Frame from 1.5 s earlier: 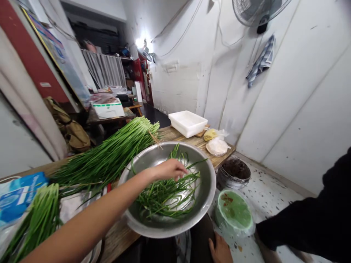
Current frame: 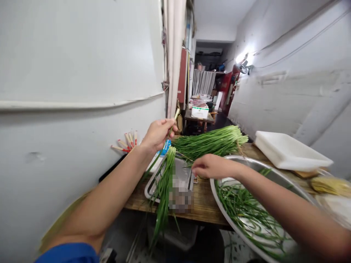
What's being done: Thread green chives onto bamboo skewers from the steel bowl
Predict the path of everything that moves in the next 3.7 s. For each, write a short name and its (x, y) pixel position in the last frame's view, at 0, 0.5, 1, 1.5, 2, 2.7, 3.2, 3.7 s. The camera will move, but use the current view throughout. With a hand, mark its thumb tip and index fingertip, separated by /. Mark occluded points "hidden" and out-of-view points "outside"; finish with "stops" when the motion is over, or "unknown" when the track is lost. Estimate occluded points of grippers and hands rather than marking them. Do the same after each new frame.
single green chive stalk: (161, 148) (152, 159) (153, 163) (162, 155) (165, 152) (166, 151) (167, 151) hidden
small skewered chive bunch: (165, 186) (167, 181) (167, 176) (168, 173) (170, 171) (170, 171) (170, 171) (169, 166)
left hand: (177, 121)/(177, 124) (161, 143)/(160, 142) (159, 145)/(158, 145) (166, 137)/(166, 137) (169, 134)/(169, 134) (170, 134)/(169, 133) (171, 136)/(171, 135) (175, 138)/(179, 138)
right hand: (195, 171)/(195, 174) (175, 153)/(178, 152) (174, 146)/(175, 144) (175, 139)/(182, 145) (179, 139)/(186, 144) (180, 139)/(187, 144) (180, 139)/(187, 145) (181, 131)/(187, 137)

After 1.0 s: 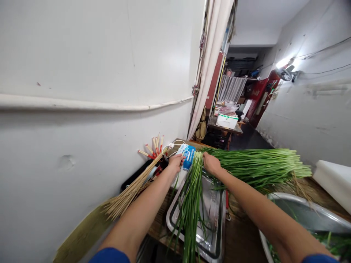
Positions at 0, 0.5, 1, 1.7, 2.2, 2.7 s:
single green chive stalk: (177, 176) (189, 169) (193, 166) (194, 166) (196, 167) hidden
small skewered chive bunch: (191, 197) (196, 198) (199, 196) (199, 197) (199, 197) (202, 192)
left hand: (186, 156)/(184, 155) (196, 148)/(196, 148) (200, 146)/(200, 146) (201, 146)/(201, 145) (203, 149)/(203, 148) (212, 156)/(215, 155)
right hand: (202, 160)/(204, 157) (208, 154)/(215, 163) (213, 155)/(221, 163) (215, 155)/(223, 164) (216, 156)/(223, 165) (221, 147)/(227, 156)

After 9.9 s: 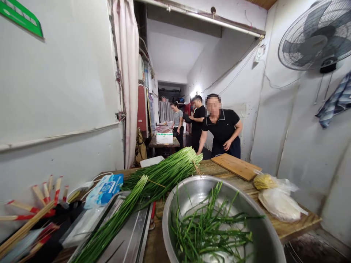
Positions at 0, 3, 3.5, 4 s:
small skewered chive bunch: (114, 221) (114, 221) (114, 221) (123, 221)
rectangular steel tray: (118, 234) (118, 234) (117, 245) (125, 238)

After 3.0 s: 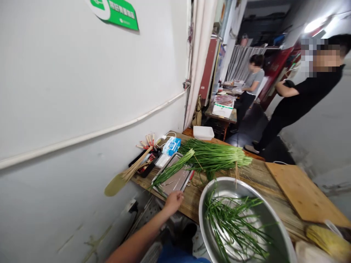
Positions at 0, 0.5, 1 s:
left hand: (183, 196)/(184, 194) (180, 164)/(177, 159) (166, 174)/(165, 175)

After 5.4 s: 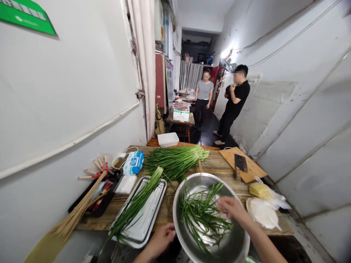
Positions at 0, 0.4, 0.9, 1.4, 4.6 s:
large skewered chive bunch: (177, 159) (177, 159) (177, 159) (177, 159) (200, 137)
left hand: (177, 233)/(179, 228) (177, 221)/(179, 225) (186, 180)/(183, 178) unknown
right hand: (217, 200)/(217, 208) (200, 160)/(201, 161) (213, 219)/(209, 224) (203, 166)/(203, 166) (227, 100)/(233, 105)

